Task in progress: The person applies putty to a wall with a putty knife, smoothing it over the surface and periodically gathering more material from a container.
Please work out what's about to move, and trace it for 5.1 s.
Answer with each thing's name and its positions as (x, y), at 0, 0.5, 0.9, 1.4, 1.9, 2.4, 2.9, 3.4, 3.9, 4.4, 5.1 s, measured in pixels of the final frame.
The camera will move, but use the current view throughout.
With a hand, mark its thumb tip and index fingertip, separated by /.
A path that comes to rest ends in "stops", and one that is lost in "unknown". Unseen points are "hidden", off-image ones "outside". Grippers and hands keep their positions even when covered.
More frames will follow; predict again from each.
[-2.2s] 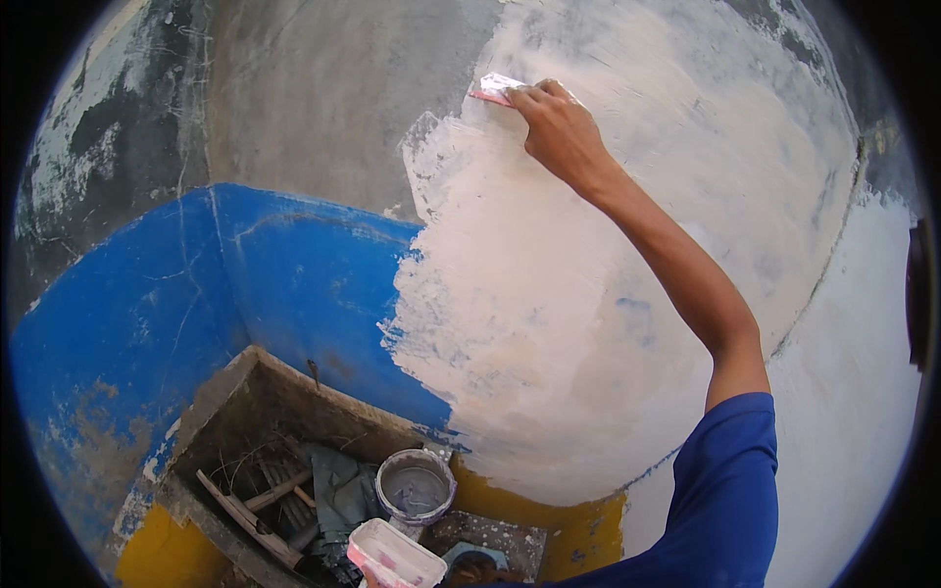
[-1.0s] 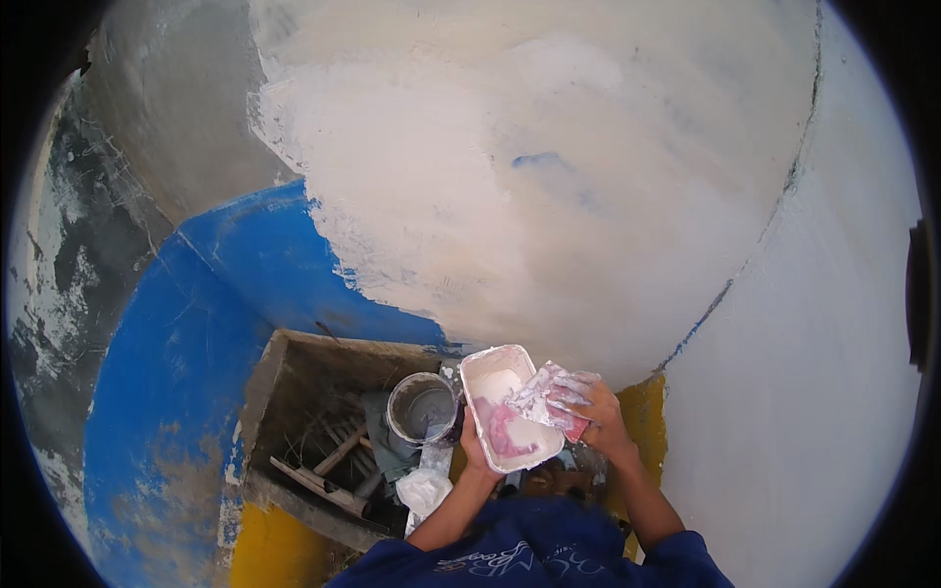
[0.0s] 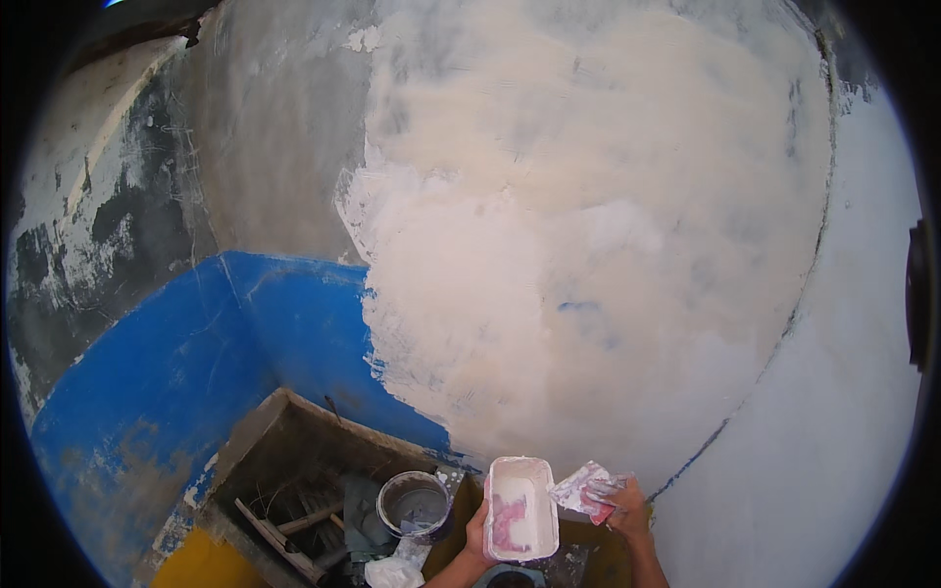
red putty knife smeared with white putty: (588, 491) outside (529, 62) (534, 177) (562, 452) (566, 508) (569, 508) (521, 540) (533, 571) (503, 574) outside
pink rectangular putty tub: (520, 507) (473, 528) (461, 535) (463, 548) (480, 525) (507, 516) (492, 519) (474, 562) outside outside outside
left hand: (484, 499)/(518, 495) (441, 522)/(471, 515) (426, 533)/(456, 528) (422, 543)/(455, 534) (436, 525)/(466, 510) (463, 507)/(508, 494) (452, 517)/(480, 498) (440, 563)/(468, 548) outside outside outside
right hand: (595, 504)/(592, 489) outside (570, 81)/(542, 64) (561, 211)/(534, 190) (571, 462)/(569, 455) (574, 516)/(583, 494) (573, 519)/(582, 503) (532, 543)/(533, 529) (545, 566)/(540, 558) (511, 580)/(510, 567) outside

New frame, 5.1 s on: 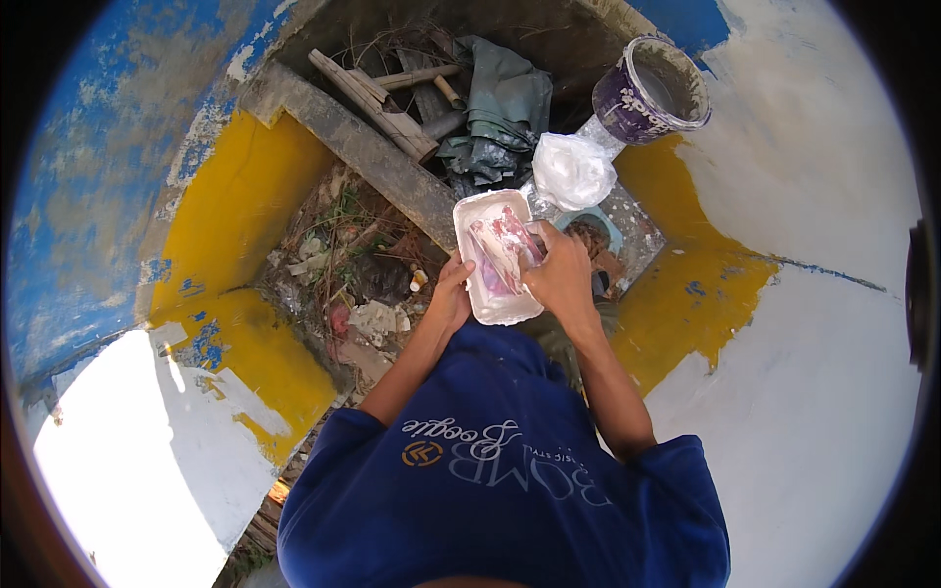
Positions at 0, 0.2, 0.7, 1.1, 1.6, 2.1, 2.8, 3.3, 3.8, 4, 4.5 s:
red putty knife smeared with white putty: (504, 244) (524, 230) (514, 243) (494, 261) (491, 261) (488, 261) (504, 255) (504, 251) (506, 254) (515, 245) (525, 224)
pink rectangular putty tub: (498, 260) (500, 256) (485, 255) (469, 272) (467, 272) (465, 272) (479, 265) (480, 260) (482, 262) (491, 255) (498, 233)
left hand: (473, 264)/(480, 240) (478, 263)/(477, 237) (475, 271)/(464, 233) (457, 292)/(446, 257) unknown
right hand: (526, 255)/(528, 233) (537, 245)/(546, 228) (550, 208)/(572, 190) (571, 181)/(603, 160) (568, 182)/(592, 152) (578, 185)/(596, 153) (598, 167)/(616, 143) (591, 185)/(605, 158) (578, 184)/(587, 170) (575, 185)/(585, 171) (592, 182)/(602, 166)

